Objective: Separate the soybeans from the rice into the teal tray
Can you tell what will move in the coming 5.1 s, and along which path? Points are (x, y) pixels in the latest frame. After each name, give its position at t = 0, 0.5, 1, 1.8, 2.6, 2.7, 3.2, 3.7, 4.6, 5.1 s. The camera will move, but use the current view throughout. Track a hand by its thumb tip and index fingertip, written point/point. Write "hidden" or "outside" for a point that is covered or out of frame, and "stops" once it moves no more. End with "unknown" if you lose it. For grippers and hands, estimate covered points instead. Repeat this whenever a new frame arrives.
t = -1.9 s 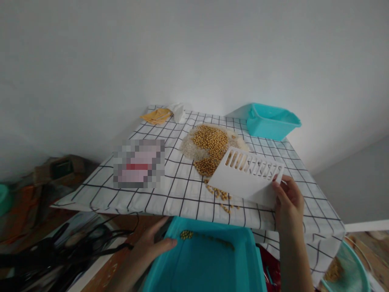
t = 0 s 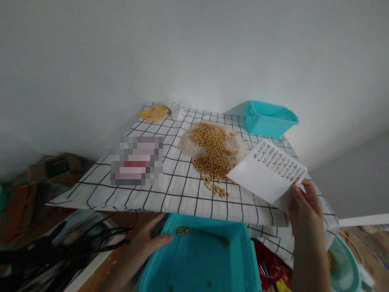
white slotted plastic scraper: (267, 173) (262, 183) (263, 196) (258, 183) (258, 185) (258, 188) (261, 187) (257, 193) (257, 189) (254, 194)
square teal plastic tray: (203, 258) (203, 257) (205, 258) (205, 261) (204, 266) (205, 267) (205, 265) (207, 268) (207, 265) (208, 265)
right hand: (291, 185)/(292, 181) (290, 190)/(290, 187) (289, 195)/(290, 191) (286, 191)/(288, 186) (287, 195)/(286, 189) (287, 196)/(287, 190) (291, 196)/(289, 191) (286, 198)/(285, 192) (287, 198)/(287, 194) (282, 200)/(283, 198)

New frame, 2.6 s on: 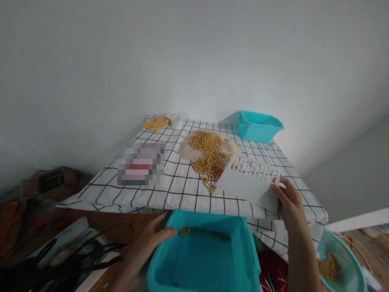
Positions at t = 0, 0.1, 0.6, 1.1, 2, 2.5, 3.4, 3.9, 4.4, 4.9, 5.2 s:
white slotted plastic scraper: (250, 180) (250, 183) (252, 181) (249, 187) (249, 184) (247, 187) (247, 183) (246, 187) (247, 183) (250, 178) (251, 178)
right hand: (274, 185)/(274, 181) (274, 186)/(274, 182) (277, 185)/(276, 183) (273, 188)/(273, 184) (274, 188)/(274, 185) (270, 190)/(271, 189) (271, 188)/(273, 188) (270, 192)/(272, 191) (271, 189)/(274, 189) (272, 187)/(275, 186) (273, 186)/(275, 186)

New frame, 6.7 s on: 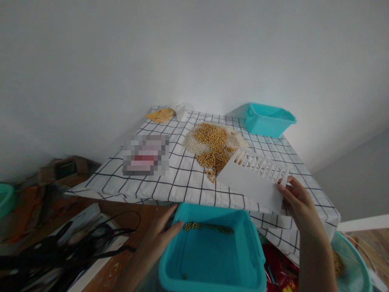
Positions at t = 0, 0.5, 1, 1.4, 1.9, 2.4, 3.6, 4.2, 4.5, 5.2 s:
white slotted plastic scraper: (255, 178) (255, 178) (256, 181) (254, 179) (259, 176) (253, 183) (287, 181) (269, 182) (260, 182) (247, 187)
right hand: (279, 186)/(282, 185) (280, 186)/(281, 186) (282, 188)/(284, 189) (279, 188)/(281, 186) (284, 185)/(288, 185) (277, 194)/(279, 189) (312, 192)/(321, 192) (290, 191)/(295, 191) (282, 191)/(288, 192) (273, 194)/(277, 194)

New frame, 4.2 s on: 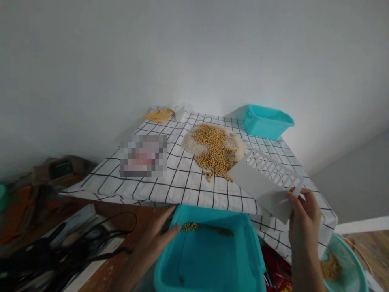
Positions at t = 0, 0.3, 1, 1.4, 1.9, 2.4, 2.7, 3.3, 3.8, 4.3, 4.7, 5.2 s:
white slotted plastic scraper: (267, 183) (258, 183) (246, 189) (252, 183) (244, 171) (241, 173) (240, 175) (238, 178) (237, 182) (240, 183) (248, 170) (250, 168)
right hand: (288, 192)/(293, 193) (280, 193)/(286, 194) (272, 196)/(275, 196) (278, 189)/(283, 189) (266, 178)/(270, 178) (265, 180)/(269, 180) (265, 181)/(268, 181) (263, 182)/(266, 182) (263, 186)/(266, 183) (266, 185)/(269, 183) (271, 179)/(272, 177) (270, 178)/(274, 178)

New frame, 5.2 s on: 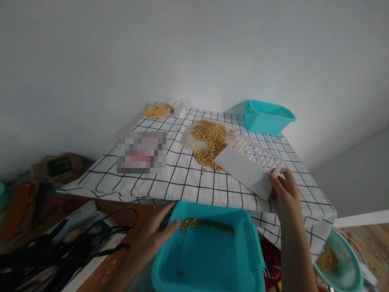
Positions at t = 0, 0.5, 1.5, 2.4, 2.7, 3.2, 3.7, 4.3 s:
white slotted plastic scraper: (250, 165) (249, 166) (249, 165) (243, 171) (241, 174) (240, 181) (244, 169) (242, 171)
right hand: (271, 174)/(274, 174) (270, 175)/(274, 175) (271, 174)/(276, 175) (267, 179)/(271, 179) (266, 182)/(271, 181) (268, 184)/(271, 183) (269, 179)/(271, 178) (265, 181)/(267, 179)

